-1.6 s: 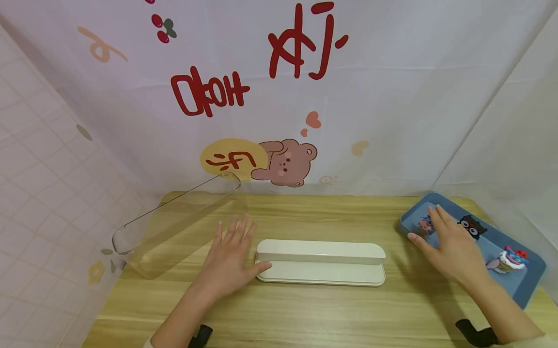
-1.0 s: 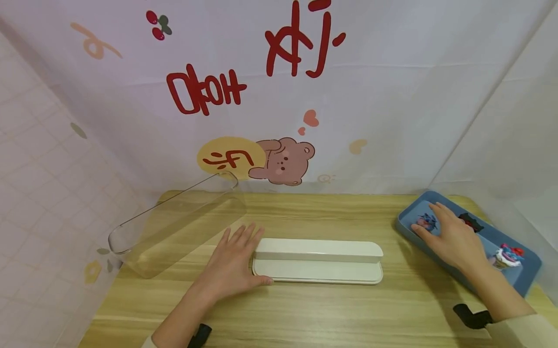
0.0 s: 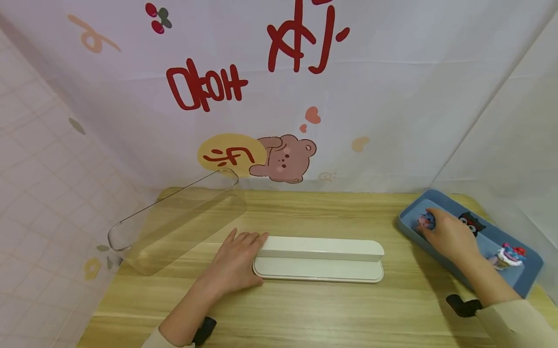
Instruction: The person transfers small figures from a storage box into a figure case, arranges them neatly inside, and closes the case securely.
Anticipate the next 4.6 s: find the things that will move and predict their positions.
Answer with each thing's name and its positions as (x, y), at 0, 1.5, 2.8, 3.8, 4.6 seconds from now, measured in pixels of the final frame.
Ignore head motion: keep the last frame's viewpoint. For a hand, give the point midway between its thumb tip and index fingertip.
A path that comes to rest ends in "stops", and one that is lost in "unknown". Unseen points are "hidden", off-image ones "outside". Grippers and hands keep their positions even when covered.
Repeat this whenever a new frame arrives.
small blue and pink figure: (425, 222) (414, 211) (384, 216) (337, 224) (296, 242)
right hand: (426, 221) (412, 211) (383, 216) (335, 228) (296, 246)

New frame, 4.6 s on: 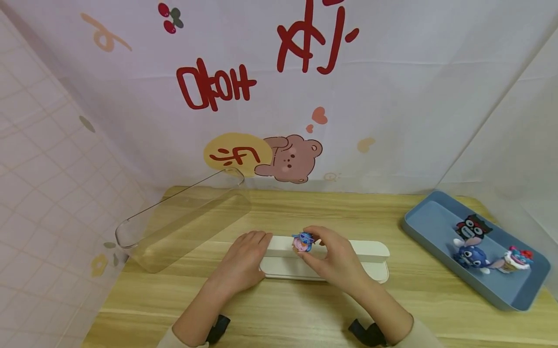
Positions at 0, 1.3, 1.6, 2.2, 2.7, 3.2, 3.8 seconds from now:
small blue and pink figure: (303, 242) (282, 256) (279, 258) stops
right hand: (302, 246) (279, 261) (277, 262) (275, 260) (276, 261) (279, 260) (314, 241)

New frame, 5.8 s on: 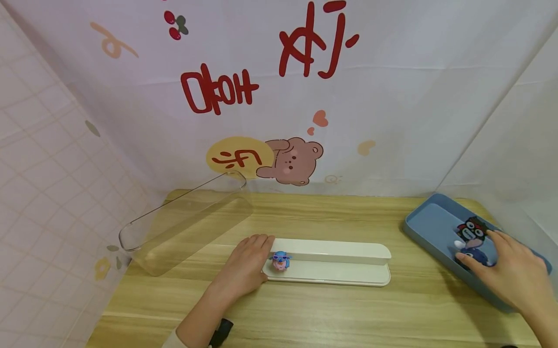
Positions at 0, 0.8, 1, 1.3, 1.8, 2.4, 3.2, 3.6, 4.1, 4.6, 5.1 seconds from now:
dark blue big-eared Stitch figure: (473, 257) (476, 256) (475, 256) (475, 257) (480, 252) (482, 249) (467, 239) (455, 236) (434, 234) (415, 232) (389, 234)
right hand: (476, 247) (480, 259) (478, 258) (479, 259) (483, 256) (487, 252) (469, 242) (456, 238) (439, 238) (421, 239) (394, 239)

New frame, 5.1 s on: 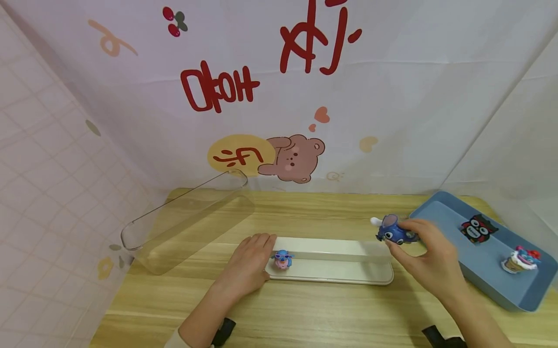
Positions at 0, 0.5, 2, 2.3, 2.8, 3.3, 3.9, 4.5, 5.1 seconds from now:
dark blue big-eared Stitch figure: (393, 233) (366, 238) (321, 258) (318, 261) stops
right hand: (397, 236) (367, 243) (322, 263) (316, 265) (318, 273) (316, 272) (315, 268) (346, 251) (401, 238)

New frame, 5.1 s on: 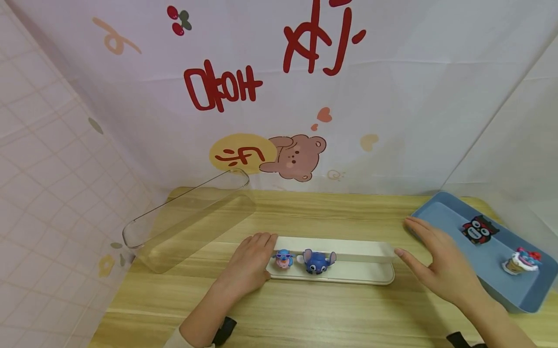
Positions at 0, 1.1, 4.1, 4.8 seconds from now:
ice cream cone Stitch figure: (521, 261) (521, 261) hidden (511, 247)
right hand: (402, 239) (517, 242) unknown

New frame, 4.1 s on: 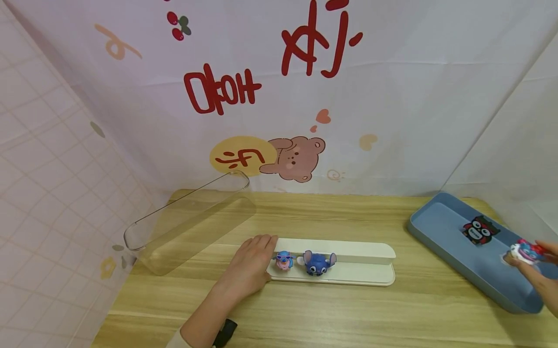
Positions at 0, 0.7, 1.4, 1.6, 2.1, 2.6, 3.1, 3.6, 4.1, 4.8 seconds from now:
ice cream cone Stitch figure: hidden (510, 247) (491, 248) (482, 247) (458, 250) (437, 247) (415, 249) (395, 253) (377, 256) (359, 259)

